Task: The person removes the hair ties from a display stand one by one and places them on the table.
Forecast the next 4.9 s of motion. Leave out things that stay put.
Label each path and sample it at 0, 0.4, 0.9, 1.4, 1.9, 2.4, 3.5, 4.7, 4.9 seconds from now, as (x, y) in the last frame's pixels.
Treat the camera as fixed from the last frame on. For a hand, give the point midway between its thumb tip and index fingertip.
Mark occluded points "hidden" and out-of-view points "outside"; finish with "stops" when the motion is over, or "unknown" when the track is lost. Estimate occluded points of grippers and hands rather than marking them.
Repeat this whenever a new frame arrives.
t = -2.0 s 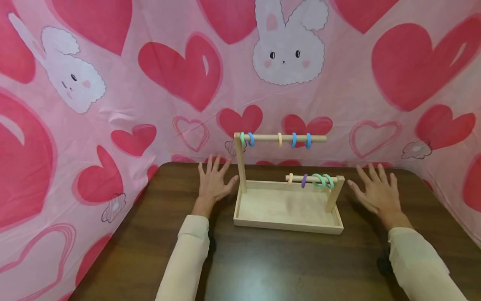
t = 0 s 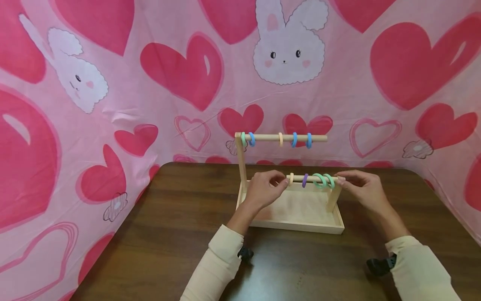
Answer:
cream hair tie: (292, 179) (291, 179) (293, 178) (293, 178) (292, 179) (293, 179) (285, 178) (277, 176) (275, 178)
left hand: (289, 180) (294, 185) (296, 187) (298, 187) (299, 185) (299, 186) (293, 185) (278, 181) (276, 182)

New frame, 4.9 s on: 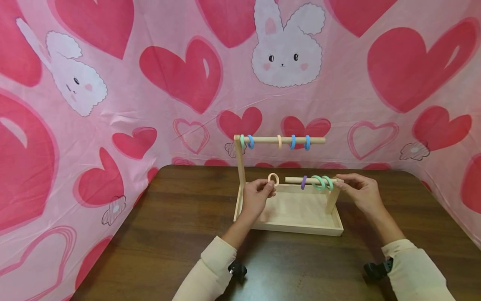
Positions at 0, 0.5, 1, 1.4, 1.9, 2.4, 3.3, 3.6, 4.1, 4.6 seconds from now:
cream hair tie: (274, 180) (272, 183) (272, 189) (277, 196) (283, 204) (292, 219) (324, 247) (327, 248) stops
left hand: (275, 184) (272, 187) (273, 192) (278, 200) (283, 210) (291, 225) (325, 253) (329, 255) stops

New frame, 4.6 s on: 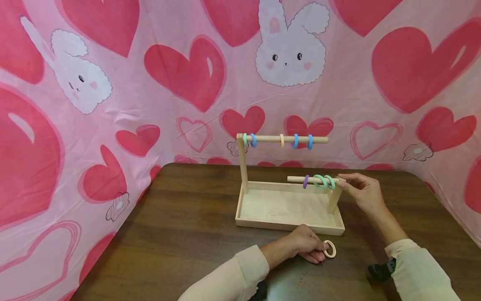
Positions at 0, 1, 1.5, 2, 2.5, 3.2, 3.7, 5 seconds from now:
left hand: (331, 256) (325, 254) (322, 240) (318, 223) (308, 203) (307, 187) stops

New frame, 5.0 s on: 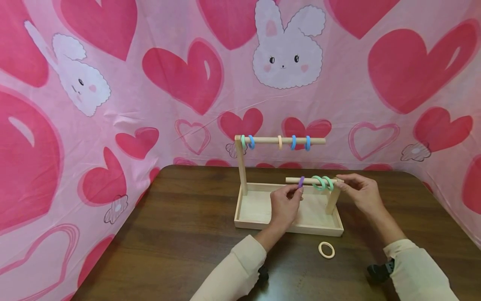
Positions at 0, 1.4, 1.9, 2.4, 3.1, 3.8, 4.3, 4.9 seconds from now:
purple hair tie: (301, 183) (287, 180) (282, 180) (283, 184) (291, 199) (303, 222) (307, 238) (307, 246)
left hand: (305, 189) (292, 185) (285, 185) (286, 190) (292, 204) (303, 227) (307, 244) (306, 253)

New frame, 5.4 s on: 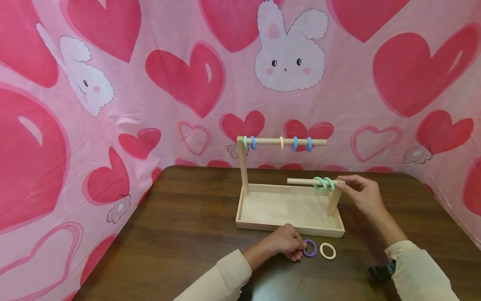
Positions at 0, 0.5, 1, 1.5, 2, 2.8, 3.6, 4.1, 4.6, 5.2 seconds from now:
mint green hair tie: (319, 183) (319, 183) (319, 183) (319, 183) (319, 183) (320, 184) (322, 184) (317, 183) (315, 185) (307, 184)
left hand: (308, 255) (304, 250) (312, 238) (319, 216) (319, 199) (327, 192) (329, 192) (323, 191) (319, 192) (311, 192)

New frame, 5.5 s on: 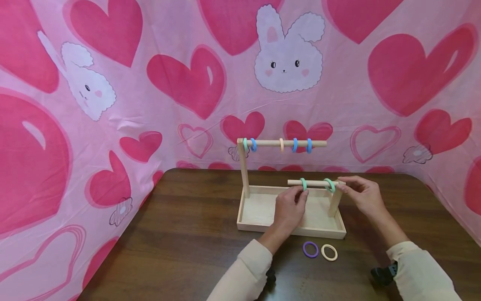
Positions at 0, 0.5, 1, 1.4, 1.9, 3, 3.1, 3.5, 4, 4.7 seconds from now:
mint green hair tie: (304, 185) (300, 185) (292, 184) (285, 184) (280, 187) (285, 210) (286, 216) (288, 229) (289, 247) (289, 249)
left hand: (309, 192) (304, 191) (298, 190) (291, 191) (287, 193) (285, 215) (285, 220) (286, 235) (287, 252) (284, 255)

